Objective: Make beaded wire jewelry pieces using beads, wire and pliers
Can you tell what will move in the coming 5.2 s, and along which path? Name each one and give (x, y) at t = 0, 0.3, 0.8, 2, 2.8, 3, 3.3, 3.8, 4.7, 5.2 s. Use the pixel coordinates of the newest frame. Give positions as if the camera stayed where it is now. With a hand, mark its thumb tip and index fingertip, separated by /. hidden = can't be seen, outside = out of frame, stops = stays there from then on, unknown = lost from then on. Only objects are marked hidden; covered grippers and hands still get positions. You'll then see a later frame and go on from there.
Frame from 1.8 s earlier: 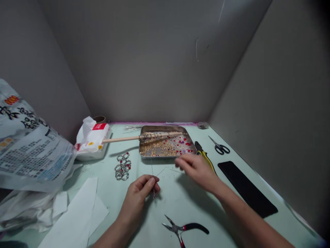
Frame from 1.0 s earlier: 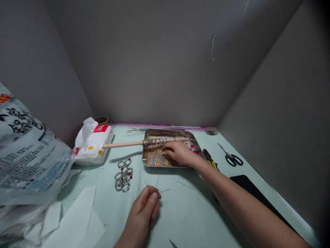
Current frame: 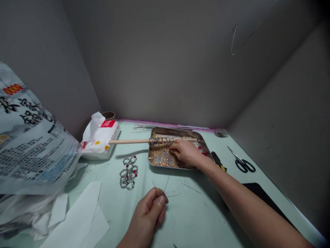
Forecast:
beaded wire piece: (164, 194) (165, 194) (164, 195) (162, 202) (163, 199) (163, 199) (164, 199) (166, 202) (168, 204) (169, 204)
left hand: (167, 194)/(166, 205) (168, 193)/(166, 205) (167, 195)/(166, 205) (164, 206)/(170, 197) (165, 198)/(172, 201) (165, 198)/(172, 201) (166, 198)/(173, 203) (170, 201)/(173, 209) (172, 204)/(175, 210) (172, 204)/(175, 212)
right hand: (173, 151)/(169, 152) (169, 151)/(168, 153) (169, 155)/(167, 156) (183, 155)/(186, 164) (180, 154)/(184, 162) (181, 155)/(185, 163) (180, 156)/(185, 165) (174, 180)/(172, 184) (177, 179)/(176, 181) (179, 178)/(177, 182)

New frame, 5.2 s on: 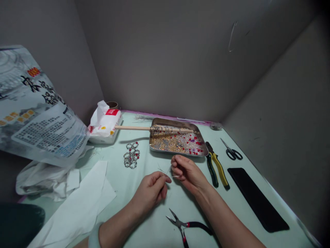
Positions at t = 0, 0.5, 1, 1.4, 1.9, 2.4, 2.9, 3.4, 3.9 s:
beaded wire piece: (167, 177) (166, 176) (167, 177) (167, 175) (167, 177) (168, 177) (166, 178) (171, 185) (172, 189)
left hand: (169, 176)/(171, 183) (170, 176)/(171, 183) (169, 176)/(171, 183) (168, 175)/(171, 180) (167, 178)/(171, 176) (168, 175)/(169, 181) (167, 180)/(167, 192) (172, 187)/(175, 195) (177, 192)/(179, 202)
right hand: (176, 157)/(174, 160) (175, 156)/(174, 161) (174, 156)/(172, 161) (175, 159)/(170, 165) (174, 168)/(173, 171) (173, 178)/(173, 180) (174, 178)/(172, 182) (175, 165)/(177, 171) (171, 175)/(172, 174)

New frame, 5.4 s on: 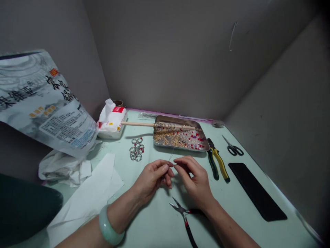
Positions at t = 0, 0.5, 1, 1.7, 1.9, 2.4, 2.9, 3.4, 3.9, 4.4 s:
beaded wire piece: (170, 165) (172, 169) stops
left hand: (171, 166)/(172, 166) (172, 168)/(173, 174) (174, 172)/(176, 171) (171, 170)/(177, 172) (172, 172)/(177, 172) (172, 168)/(174, 173) (172, 171)/(178, 176) (173, 170)/(175, 177) (174, 173)/(175, 181) (173, 170)/(173, 178)
right hand: (178, 166)/(174, 164) (176, 167)/(174, 167) (179, 166)/(178, 170) (180, 166)/(178, 170) (180, 166)/(179, 170) (177, 170)/(175, 170) (176, 165)/(177, 170) stops

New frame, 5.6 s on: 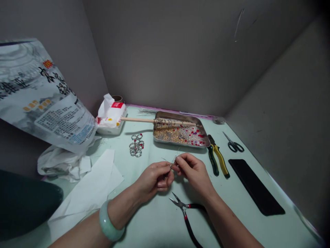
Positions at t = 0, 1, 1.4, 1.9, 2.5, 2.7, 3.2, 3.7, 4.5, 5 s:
left hand: (173, 168)/(177, 172) (173, 163)/(174, 169) (171, 161)/(172, 166) (174, 166)/(177, 169) (174, 166)/(176, 169) (173, 164)/(174, 167) (170, 162)/(171, 164) (171, 162)/(173, 162) (166, 157)/(170, 165) (167, 158)/(172, 162)
right hand: (177, 157)/(177, 164) (178, 158)/(176, 162) (177, 162)/(174, 162) (179, 156)/(178, 160) (179, 158)/(178, 161) (180, 160)/(178, 163) (176, 167)/(172, 167) (179, 161)/(176, 163) (165, 167)/(164, 176) (169, 164)/(164, 172)

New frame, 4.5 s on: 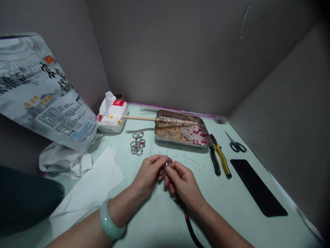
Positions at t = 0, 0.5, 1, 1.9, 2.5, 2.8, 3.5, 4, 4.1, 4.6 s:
beaded wire piece: (168, 165) (169, 163) (172, 171) (168, 164) (164, 166) (167, 167) (166, 164) (167, 165) (168, 166) (165, 159)
left hand: (168, 156)/(171, 164) (169, 157)/(174, 161) (172, 158)/(173, 167) (165, 152)/(173, 160) (167, 155)/(169, 161) (169, 155)/(171, 159) (166, 152)/(169, 155) (169, 155)/(170, 156) (169, 155)/(170, 157) (168, 153)/(168, 160)
right hand: (166, 166)/(165, 175) (171, 163)/(165, 171) (176, 158)/(174, 161) (168, 165)/(167, 174) (163, 175)/(163, 185) (164, 173)/(164, 185) (173, 166)/(173, 174) (167, 175)/(171, 186) (167, 176)/(171, 187) (197, 140)/(199, 150)

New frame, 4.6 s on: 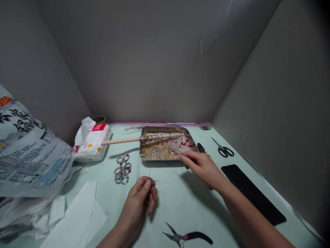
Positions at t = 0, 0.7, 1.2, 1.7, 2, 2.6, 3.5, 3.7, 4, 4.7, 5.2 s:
beaded wire piece: (151, 186) (155, 181) (157, 183) (157, 183) (157, 183) (155, 182) (150, 191) (152, 191) (155, 191) (160, 190) (161, 189)
left hand: (153, 179)/(154, 186) (158, 181)/(159, 191) (160, 182)/(159, 193) (160, 182)/(159, 193) (161, 181)/(160, 192) (158, 180)/(160, 189) (149, 178)/(158, 183) (148, 176)/(160, 184) (157, 183)/(163, 189) (163, 189)/(165, 194) (163, 190)/(165, 195)
right hand: (181, 158)/(185, 168) (171, 145)/(168, 145) (174, 149)/(169, 151) (177, 145)/(173, 146) (178, 146)/(172, 147) (175, 144)/(175, 145) (176, 139)/(177, 144) (167, 155)/(169, 160) (164, 169)/(163, 172) (167, 170)/(164, 173) (167, 171)/(164, 174)

